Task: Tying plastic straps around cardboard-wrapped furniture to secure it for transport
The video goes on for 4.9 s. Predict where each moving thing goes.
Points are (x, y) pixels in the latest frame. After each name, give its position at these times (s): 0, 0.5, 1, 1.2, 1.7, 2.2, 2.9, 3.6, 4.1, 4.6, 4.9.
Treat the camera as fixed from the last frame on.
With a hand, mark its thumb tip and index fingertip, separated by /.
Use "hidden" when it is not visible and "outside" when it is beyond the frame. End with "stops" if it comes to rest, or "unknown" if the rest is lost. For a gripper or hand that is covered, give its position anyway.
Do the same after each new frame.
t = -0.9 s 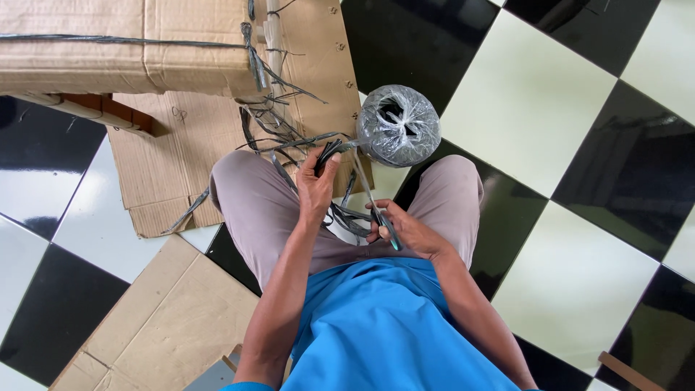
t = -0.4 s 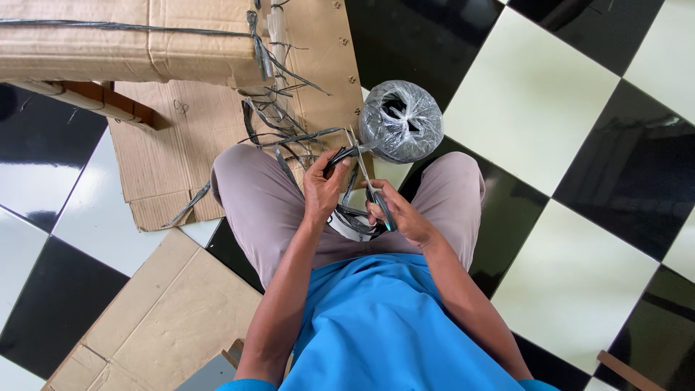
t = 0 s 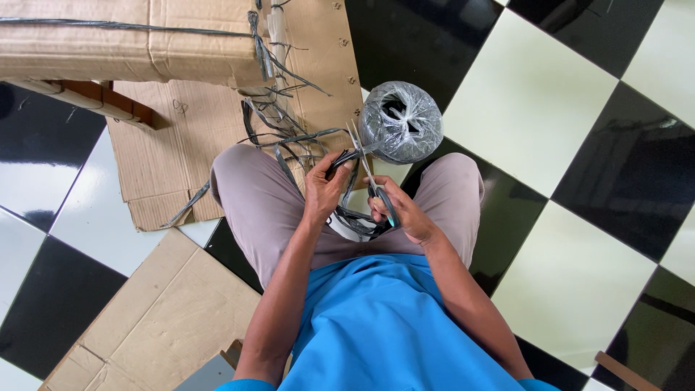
bundle of dark plastic straps: (333, 189) (333, 189) (334, 198) (333, 202) (332, 202) (327, 174) (343, 145) (340, 176) (342, 193) (354, 142) (357, 134)
left hand: (348, 165)/(348, 155) (343, 163)/(345, 154) (335, 152)/(339, 145) (312, 154)/(330, 149) (314, 157)/(326, 155) (279, 128)/(293, 128) (165, 147)/(168, 149) (273, 128)/(280, 120) (327, 149)/(334, 143) (314, 155)/(317, 152) (293, 137)/(294, 127)
right hand: (374, 199)/(365, 180) (372, 206)/(365, 183) (370, 201)/(371, 180) (377, 199)/(377, 181) (377, 198)/(380, 190) (339, 198)/(336, 196) (463, 117)/(463, 113) (386, 187)/(390, 167) (369, 205)/(365, 190) (390, 155)/(399, 142) (420, 150)/(432, 156)

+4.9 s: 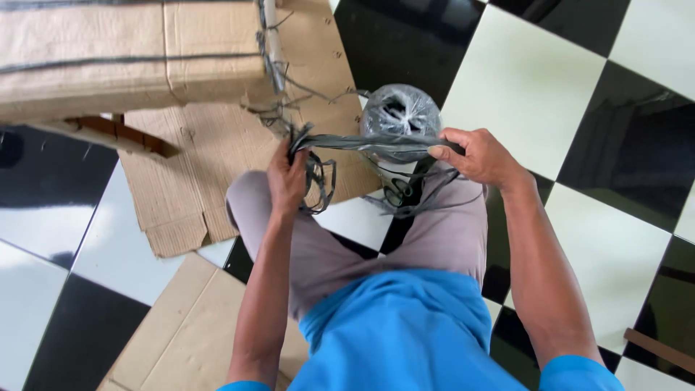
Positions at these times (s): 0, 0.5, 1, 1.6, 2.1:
bundle of dark plastic straps: (367, 142) (365, 140) (384, 173) (356, 199) (352, 200)
left hand: (304, 152)/(304, 142) (283, 141)/(278, 126) (324, 186)/(311, 159) (360, 168)/(362, 160) (351, 173)/(353, 163)
right hand: (431, 152)/(443, 156) (450, 153)/(460, 146) (460, 139)/(473, 138) (375, 177)/(367, 172) (368, 194)/(372, 190)

